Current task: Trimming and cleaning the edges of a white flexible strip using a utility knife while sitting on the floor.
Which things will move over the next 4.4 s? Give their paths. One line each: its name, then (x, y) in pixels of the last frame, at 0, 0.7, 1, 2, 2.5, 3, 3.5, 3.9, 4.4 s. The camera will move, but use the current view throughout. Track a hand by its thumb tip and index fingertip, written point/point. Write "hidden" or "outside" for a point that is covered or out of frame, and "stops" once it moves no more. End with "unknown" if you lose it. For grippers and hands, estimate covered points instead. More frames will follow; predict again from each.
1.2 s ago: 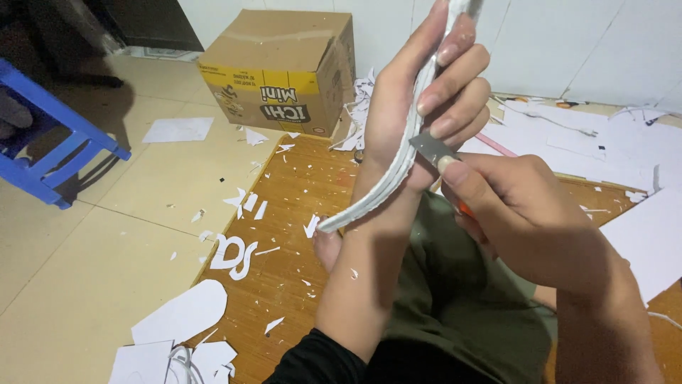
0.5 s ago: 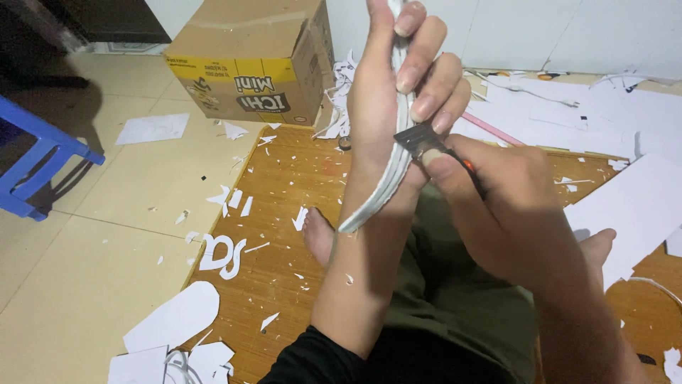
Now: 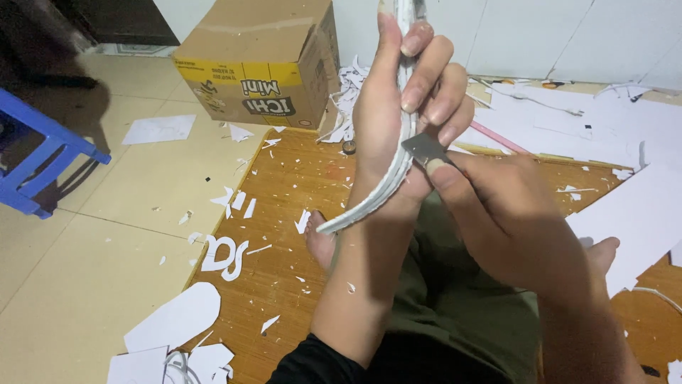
white curved flexible strip: (408, 119) (412, 126) (418, 131) (433, 108) (435, 123) (425, 119) (431, 101) (433, 110) (435, 118)
orange and black utility knife: (439, 162) (442, 165) (444, 172) (475, 234) (469, 158) (434, 172) (447, 139) (445, 147) (444, 154)
left hand: (377, 19)/(408, 51) (353, 50)/(400, 65) (345, 48)/(395, 61) (411, 35)/(451, 92) (424, 58)/(508, 87) (408, 52)/(484, 99) (421, 55)/(466, 117) (425, 67)/(460, 76) (429, 64)/(444, 118)
right hand: (445, 175)/(449, 213) (441, 177)/(449, 203) (434, 180)/(446, 204) (428, 258)/(456, 224) (464, 160)/(462, 185) (438, 176)/(450, 214) (458, 142)/(471, 201) (458, 155)/(485, 218) (456, 155)/(487, 218)

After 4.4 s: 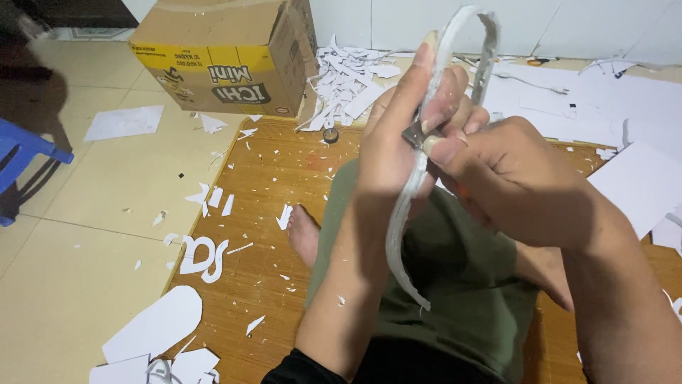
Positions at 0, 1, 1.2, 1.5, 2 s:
white curved flexible strip: (424, 111) (411, 120) stops
left hand: (417, 51)/(434, 111) (419, 51)/(414, 120) (414, 52)/(417, 115) stops
right hand: (446, 151)/(478, 217) (433, 164)/(461, 197) (436, 156)/(463, 192) (435, 155)/(463, 197) (434, 157)/(465, 207)

